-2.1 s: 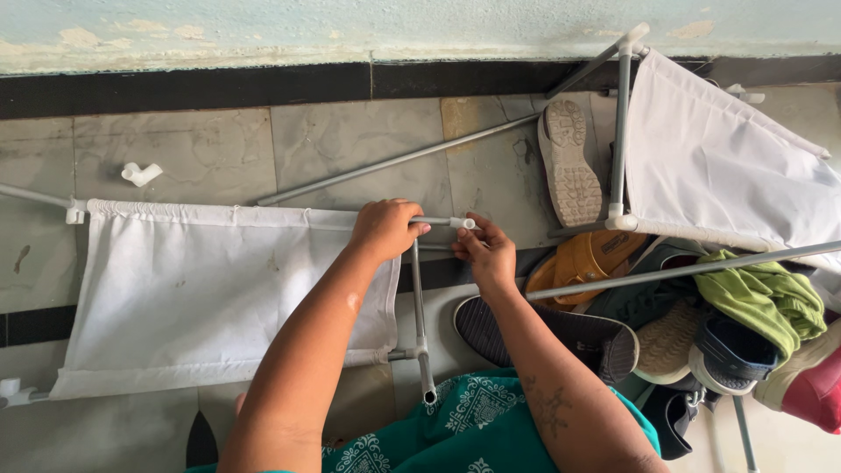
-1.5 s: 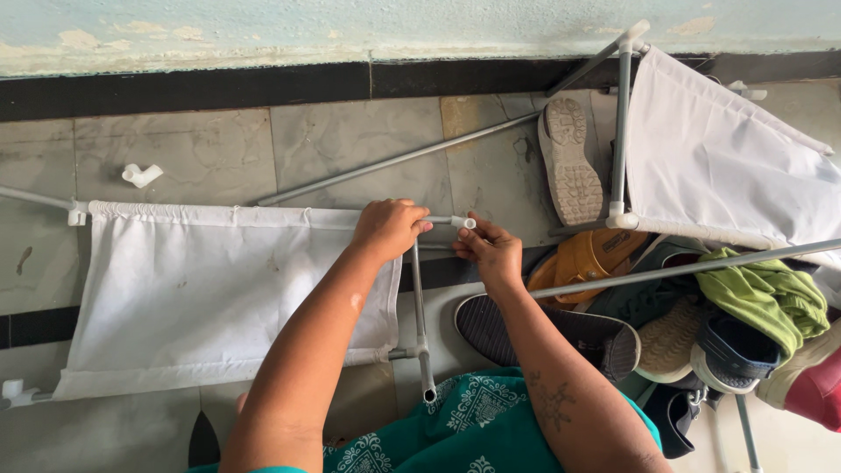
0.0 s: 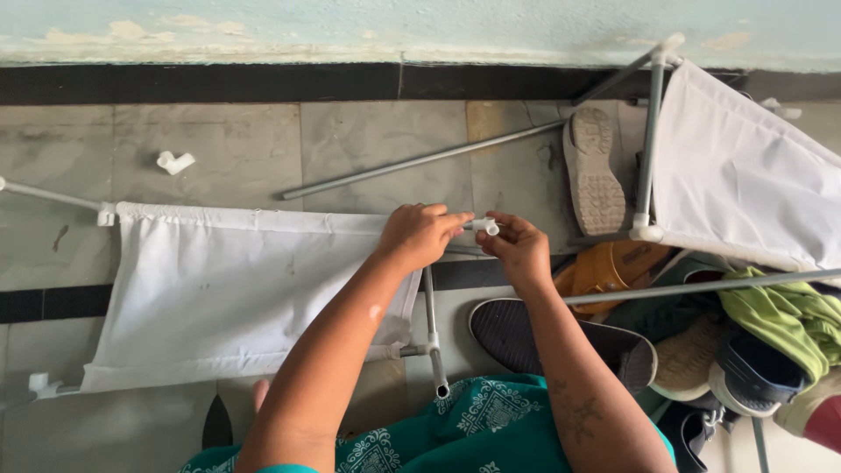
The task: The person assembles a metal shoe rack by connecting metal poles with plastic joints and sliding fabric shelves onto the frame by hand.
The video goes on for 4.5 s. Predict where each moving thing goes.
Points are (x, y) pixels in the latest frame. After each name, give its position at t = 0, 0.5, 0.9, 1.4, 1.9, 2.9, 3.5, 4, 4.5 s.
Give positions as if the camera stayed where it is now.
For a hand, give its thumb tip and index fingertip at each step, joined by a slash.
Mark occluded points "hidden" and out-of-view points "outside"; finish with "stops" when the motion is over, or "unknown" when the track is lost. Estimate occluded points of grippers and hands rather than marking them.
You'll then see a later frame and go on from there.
white fabric shelf with metal pole frame: (256, 294) (254, 300) (259, 302) (252, 313) (227, 287) (226, 287) (235, 281) stops
short grey metal pole: (460, 250) (460, 250) (460, 250) (460, 250) (445, 246) (522, 182) (576, 176) (514, 175) (475, 186)
left hand: (458, 230)/(469, 217) (457, 232)/(468, 222) (459, 232)/(468, 222) (454, 231)/(462, 220) (414, 194)/(421, 181) (430, 175)/(435, 161) (433, 175)/(432, 164) (438, 171)/(437, 163) (438, 168)/(437, 159)
right hand: (483, 236)/(486, 215) (483, 234)/(485, 220) (481, 235)/(487, 219) (479, 231)/(479, 217) (464, 259)/(466, 238) (513, 239)/(494, 242) (526, 236)/(513, 233) (506, 236)/(492, 242) (503, 234)/(488, 236)

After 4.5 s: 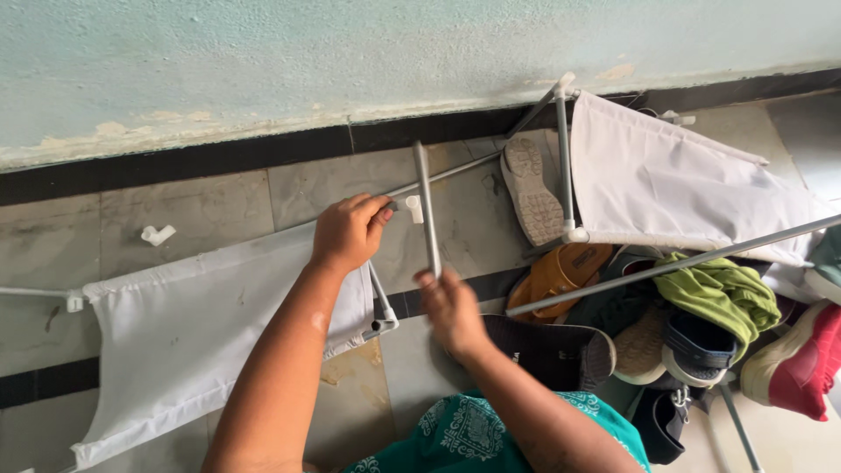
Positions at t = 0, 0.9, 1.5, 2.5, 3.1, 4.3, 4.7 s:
white fabric shelf with metal pole frame: (223, 335) (224, 334) (233, 341) (240, 331) (238, 345) (228, 371) (229, 370)
short grey metal pole: (428, 221) (514, 194) (443, 217) (448, 226) stops
left hand: (392, 210)/(390, 202) (386, 210)/(387, 203) (410, 240)/(409, 232) (419, 231)/(394, 236) (386, 227)/(379, 228) (367, 226)/(358, 230) (367, 226)/(358, 231)
right hand: (461, 259)/(450, 263) (482, 244)/(468, 252) (452, 238)/(442, 238) (416, 275)/(406, 272) (405, 318)/(415, 304) (419, 300)/(427, 289) (418, 301)/(425, 290)

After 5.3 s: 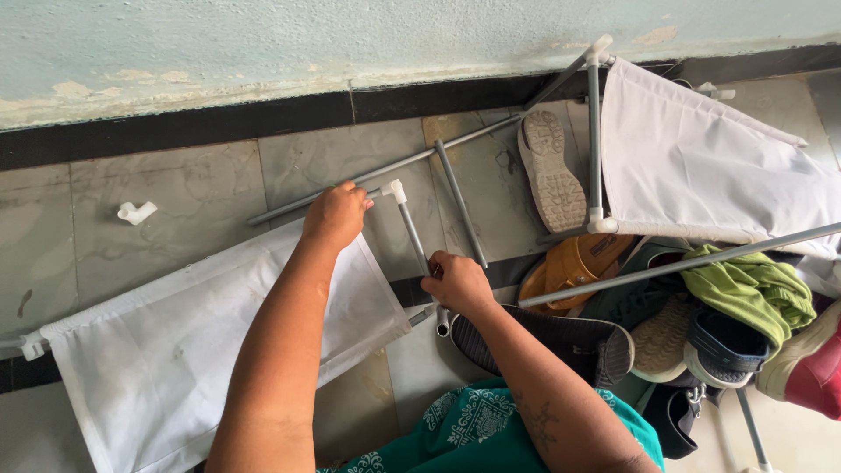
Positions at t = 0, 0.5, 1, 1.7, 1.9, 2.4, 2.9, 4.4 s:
white fabric shelf with metal pole frame: (223, 355) (222, 346) (227, 314) (234, 302) (235, 304) (232, 303) (235, 297) (232, 306)
short grey metal pole: (461, 204) (461, 204) (464, 199) (459, 180) (487, 173) (571, 154) (503, 161) (449, 180)
left hand: (370, 201)/(360, 206) (379, 202)/(371, 204) (391, 215)/(381, 195) (385, 193)/(367, 186) (380, 193)/(362, 184) stops
right hand: (426, 284)/(434, 271) (421, 301)/(431, 287) (467, 231)/(487, 226) (487, 217)/(478, 224) (517, 212)/(500, 217) (538, 202)/(517, 217) (483, 208)/(479, 225) (472, 212)/(465, 219)

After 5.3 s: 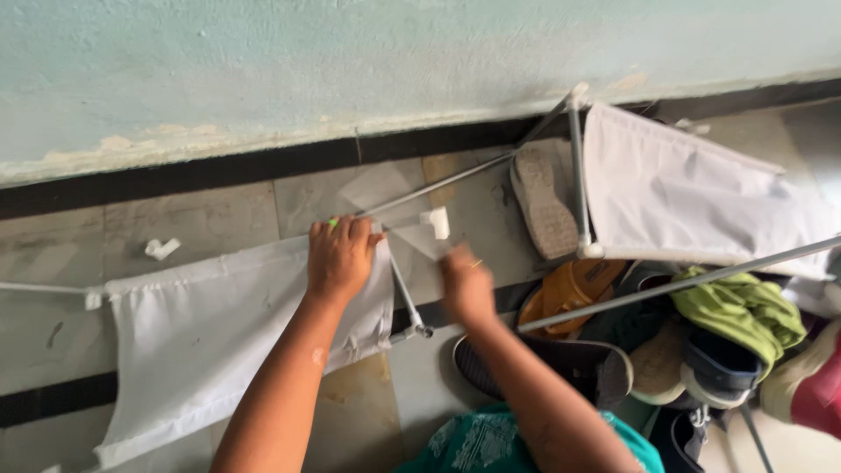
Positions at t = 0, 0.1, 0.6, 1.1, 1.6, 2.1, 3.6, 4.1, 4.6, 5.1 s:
white fabric shelf with metal pole frame: (247, 339) (244, 331) (245, 338) (249, 347) (261, 328) (257, 344) (265, 360) (269, 361) (252, 335) (256, 336)
short grey metal pole: (414, 223) (521, 195) (449, 215) (434, 249) (426, 257) stops
left hand: (381, 227)/(364, 226) (377, 231)/(361, 229) (381, 231)/(364, 227) (400, 245)/(375, 231) (386, 223)/(404, 204) (381, 223)/(392, 209) (449, 202)/(426, 219) (451, 216)/(439, 228) (432, 238)/(413, 206) (413, 357)/(390, 352)
right hand: (448, 254)/(453, 253) (492, 229)/(490, 232) (455, 252)/(455, 253) (414, 293)/(421, 268) (425, 298)/(425, 291) (430, 289)/(429, 286) (438, 257)/(433, 268) (444, 253)/(437, 271) (440, 260)/(425, 262) (442, 264)/(440, 247)

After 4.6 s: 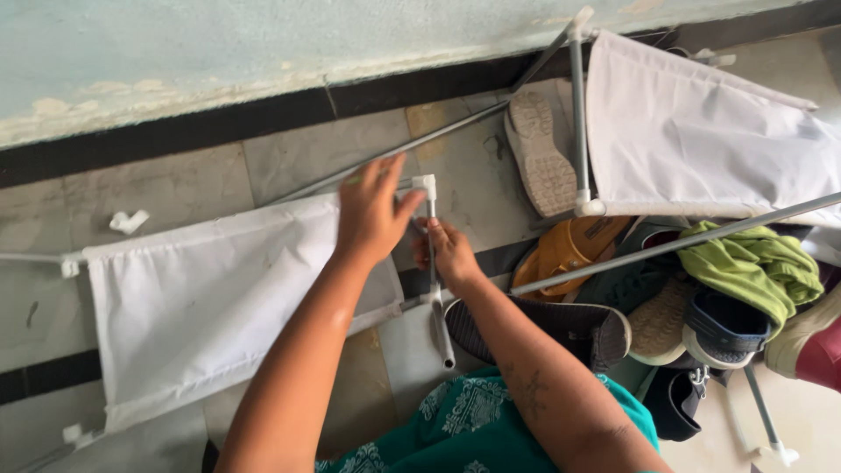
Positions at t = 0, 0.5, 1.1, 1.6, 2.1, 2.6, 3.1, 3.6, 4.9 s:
white fabric shelf with metal pole frame: (236, 302) (241, 303) (240, 304) (245, 296) (274, 278) (259, 285) (265, 285) (266, 288) (280, 261)
left hand: (421, 196)/(399, 161) (405, 320)/(382, 316) (408, 321)/(390, 317) (409, 318)/(388, 313) (124, 268)/(74, 269) (84, 272)/(30, 247) (126, 247)/(40, 251) (123, 248)/(43, 248) (125, 373)/(71, 405)
right hand: (432, 219)/(417, 221) (434, 224)/(432, 205) (403, 225)/(399, 211) (407, 224)/(406, 207) (416, 224)/(422, 200) (424, 222)/(429, 189) (428, 215)/(439, 178) (439, 205)/(455, 174) (495, 231)/(499, 227)

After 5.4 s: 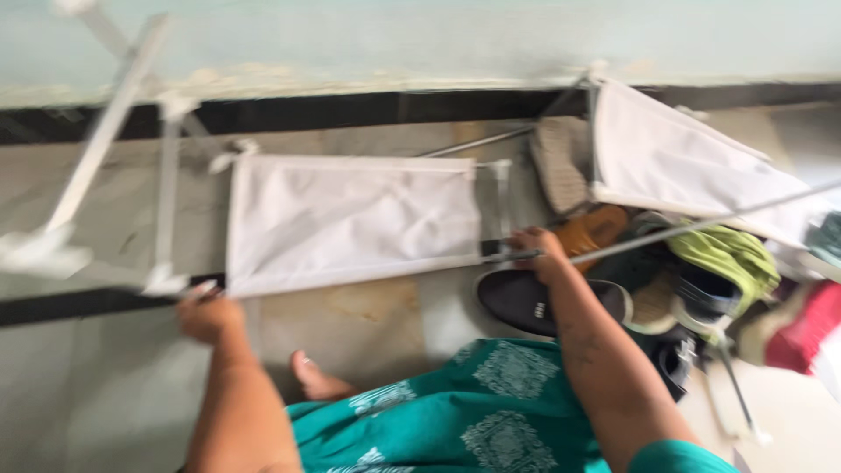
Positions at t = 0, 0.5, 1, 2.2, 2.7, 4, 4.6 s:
white fabric shelf with metal pole frame: (355, 221) (345, 230) (341, 223) (335, 220) (335, 227) (413, 231) (413, 231)
grey metal pole with white plastic joints: (736, 388) (736, 388) (736, 388) (736, 388) (736, 388) (751, 380) outside
left hand: (207, 284)/(205, 288) (213, 296)/(199, 325) (346, 218)/(331, 202) (375, 156)/(380, 157) (404, 175)/(394, 158) (362, 288)/(366, 284) (426, 318)/(419, 290)
right hand: (516, 232)/(513, 232) (500, 225)/(513, 211) (487, 201)/(487, 194) (486, 200)/(485, 195) (484, 198)/(485, 194) (762, 373)/(790, 372) outside

